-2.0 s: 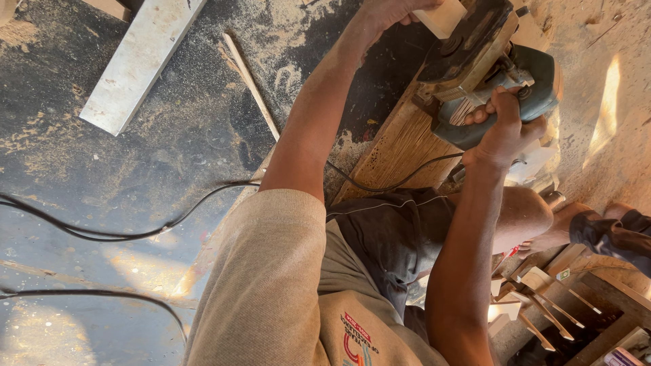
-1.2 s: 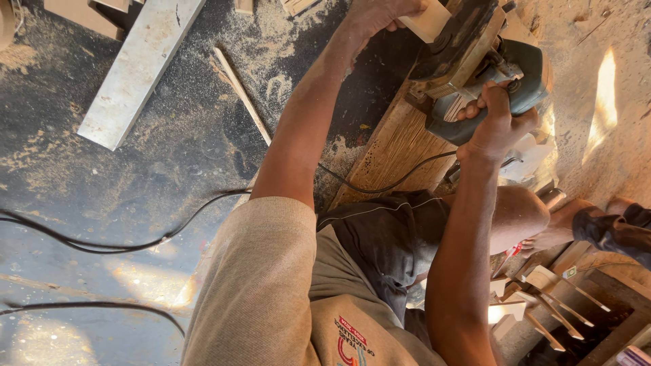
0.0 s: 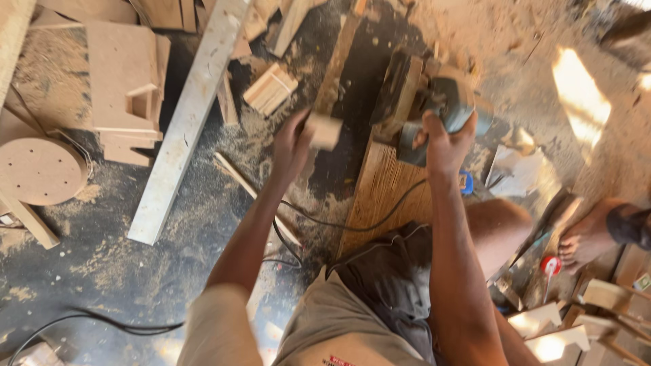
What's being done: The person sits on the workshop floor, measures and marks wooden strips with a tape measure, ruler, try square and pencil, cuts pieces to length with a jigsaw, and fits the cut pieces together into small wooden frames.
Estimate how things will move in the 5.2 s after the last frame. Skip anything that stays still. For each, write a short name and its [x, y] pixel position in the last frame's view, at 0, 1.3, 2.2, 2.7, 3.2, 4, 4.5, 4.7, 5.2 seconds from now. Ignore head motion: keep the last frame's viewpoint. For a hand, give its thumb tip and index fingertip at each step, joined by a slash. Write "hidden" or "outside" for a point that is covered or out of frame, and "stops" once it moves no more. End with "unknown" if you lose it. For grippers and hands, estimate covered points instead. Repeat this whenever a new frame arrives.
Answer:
teal electric saw: [427, 107] [359, 26] [366, 23] stops
small pale wooden block: [323, 131] [293, 176] [295, 157] [506, 246] [545, 312] [503, 293] [494, 275] [518, 295] [515, 343]
wooden frame with notched sides: [544, 333] [544, 333] [544, 333] [544, 333] [544, 333] [544, 344] [554, 345] [532, 320] [514, 313]
left hand: [310, 127]/[306, 108] [282, 168]/[278, 156] [279, 150]/[282, 139] [502, 247]/[512, 233] [555, 323]/[581, 326] [505, 298]/[505, 279] [487, 286]/[494, 268] [509, 302]/[524, 285] [510, 332]/[530, 341]
right hand: [431, 115]/[448, 100] outside [492, 179]/[472, 160] [551, 241]/[515, 230] [571, 308]/[542, 285] [534, 307]/[570, 348] [527, 352]/outside [494, 331]/[545, 344] [471, 325]/[510, 331]

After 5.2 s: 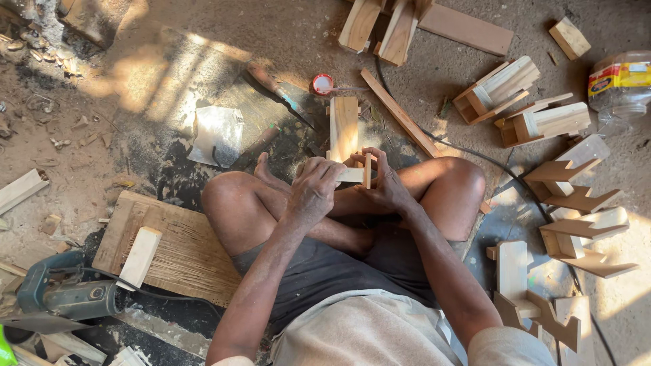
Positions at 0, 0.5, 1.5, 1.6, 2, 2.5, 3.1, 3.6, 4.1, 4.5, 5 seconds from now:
small pale wooden block: [349, 175] [353, 168] [348, 165] [347, 165] [343, 163] [383, 127] [442, 62] stops
wooden frame with notched sides: [348, 140] [348, 140] [348, 138] [347, 139] [347, 141] [391, 107] [454, 52] stops
wooden frame with notched sides: [402, 28] [402, 28] [402, 28] [402, 28] [402, 28] [402, 28] [402, 28] [402, 28] [410, 8] [407, 7] [379, 78]
left hand: [337, 181]/[343, 166] [337, 174]/[337, 171] [345, 159]/[337, 149] [344, 158]/[330, 138] [338, 162]/[330, 153] [310, 171]/[305, 162] [319, 168]/[312, 160] [323, 168]/[316, 157] [323, 166]/[318, 155] [329, 163]/[323, 153] [329, 162]/[322, 152]
right hand: [357, 187]/[365, 148] [359, 193]/[365, 149] [362, 191]/[371, 147] [361, 191]/[372, 145] [360, 190]/[367, 149] [396, 159]/[423, 114] [445, 78]/[486, 35] [451, 75]/[466, 47] [378, 46]/[418, 28] [373, 38]/[417, 29] [374, 133]/[383, 105]

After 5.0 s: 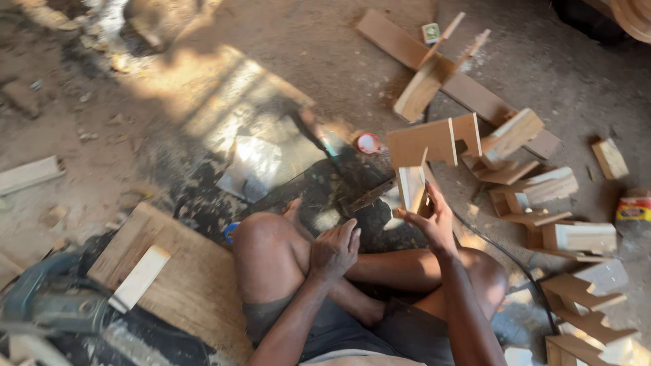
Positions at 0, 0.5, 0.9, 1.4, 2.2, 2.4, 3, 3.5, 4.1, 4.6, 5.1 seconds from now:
wooden frame with notched sides: [425, 163] [407, 188] [403, 198] [409, 209] [412, 198] [402, 204] [401, 206] [374, 210] [370, 199] stops
blue and white tape measure: [231, 233] [231, 233] [231, 233] [231, 233] hidden hidden [221, 265] [382, 275] [392, 271] [395, 277] [388, 270]
left hand: [357, 232]/[352, 220] [368, 245]/[371, 218] [374, 255]/[368, 227] [380, 252]/[375, 240] [233, 224]/[224, 217] [239, 230]/[235, 212] [220, 256]/[231, 246] [383, 286]/[386, 267] [384, 270]/[400, 265] [379, 282]/[404, 265] [387, 275]/[387, 260]
right hand: [408, 214]/[421, 185] [415, 261]/[388, 226] [406, 259]/[385, 235] [420, 249]/[405, 233] [437, 244]/[407, 235] [430, 243]/[404, 236] [420, 248]/[440, 218] [398, 258]/[387, 245] [402, 248]/[390, 239] [402, 249]/[389, 244] [400, 253]/[392, 246]

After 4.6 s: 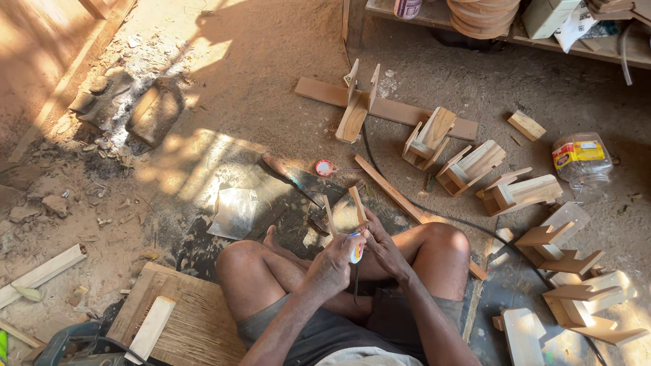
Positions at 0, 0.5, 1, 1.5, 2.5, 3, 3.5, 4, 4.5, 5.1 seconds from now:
blue and white tape measure: [356, 249] [350, 245] [347, 246] [283, 260] [284, 289] [287, 291] [290, 288] [294, 269] [298, 266] [300, 265]
left hand: [348, 260]/[361, 237] [353, 253]/[346, 238] [355, 252]/[355, 241] [300, 261]/[295, 244] [304, 262]/[302, 272] [303, 261]/[306, 269] [310, 259]/[305, 266] [310, 259]/[304, 263] stops
right hand: [364, 232]/[356, 234] [365, 237]/[359, 236] [364, 242]/[361, 238] [363, 237]/[361, 235] [353, 269]/[362, 211] [353, 271]/[365, 213] [353, 271]/[367, 213] [353, 271]/[369, 212] stops

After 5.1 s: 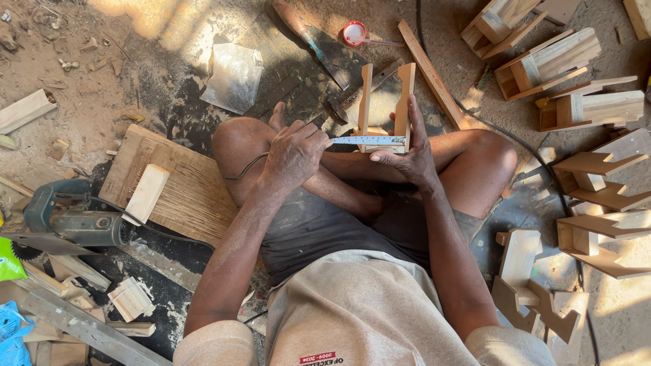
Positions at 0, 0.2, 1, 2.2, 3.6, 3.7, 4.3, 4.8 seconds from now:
wooden frame with notched sides: [386, 110] [386, 110] [385, 112] [384, 113] [239, 32] [225, 27] [216, 37] [216, 37]
blue and white tape measure: [310, 150] [310, 150] [310, 151] [310, 153] [203, 202] [207, 205] [209, 147] [186, 132]
left hand: [329, 143]/[320, 145] [328, 143]/[320, 144] [329, 145]/[321, 144] [328, 147]/[319, 148] [182, 184]/[189, 180] [184, 192]/[191, 188] [193, 159]/[198, 158] [186, 155]/[179, 154]
right hand: [374, 163]/[411, 99] [374, 163]/[410, 100] [372, 162]/[409, 100] [372, 164]/[408, 102] [251, 74]/[250, 22] [234, 67]/[228, 16] [220, 72]/[216, 40] [182, 140]/[171, 134]

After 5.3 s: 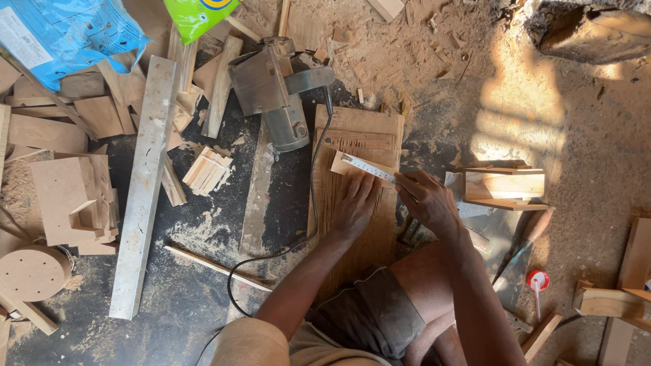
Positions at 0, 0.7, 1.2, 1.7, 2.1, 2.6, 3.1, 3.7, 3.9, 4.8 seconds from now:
blue and white tape measure: [409, 188] [397, 181] [394, 184] [396, 188] [386, 186] [382, 184] [392, 186] [398, 188] [396, 188] [393, 191]
short flat wooden strip: [363, 170] [361, 170] [360, 171] [356, 174] stops
thin pen with red end: [537, 301] [537, 301] [537, 301] [537, 301] [537, 301] [528, 305] [568, 337] [421, 177] [413, 175] [408, 178]
left hand: [373, 193]/[378, 176] [365, 191]/[376, 169] [370, 195]/[380, 173] [360, 201]/[374, 178] [354, 194]/[365, 176] [354, 193]/[366, 174] [360, 195]/[372, 174] [369, 199]/[378, 179] [368, 200]/[378, 180] [365, 204]/[377, 185]
right hand: [399, 188]/[397, 177] [388, 186]/[385, 175] [386, 187]/[388, 175] [417, 205]/[432, 184] [496, 294]/[506, 295] [536, 313]/[555, 305] [558, 311]/[556, 316] [397, 177]/[397, 170] [390, 177]/[391, 171] [383, 179]/[385, 174]

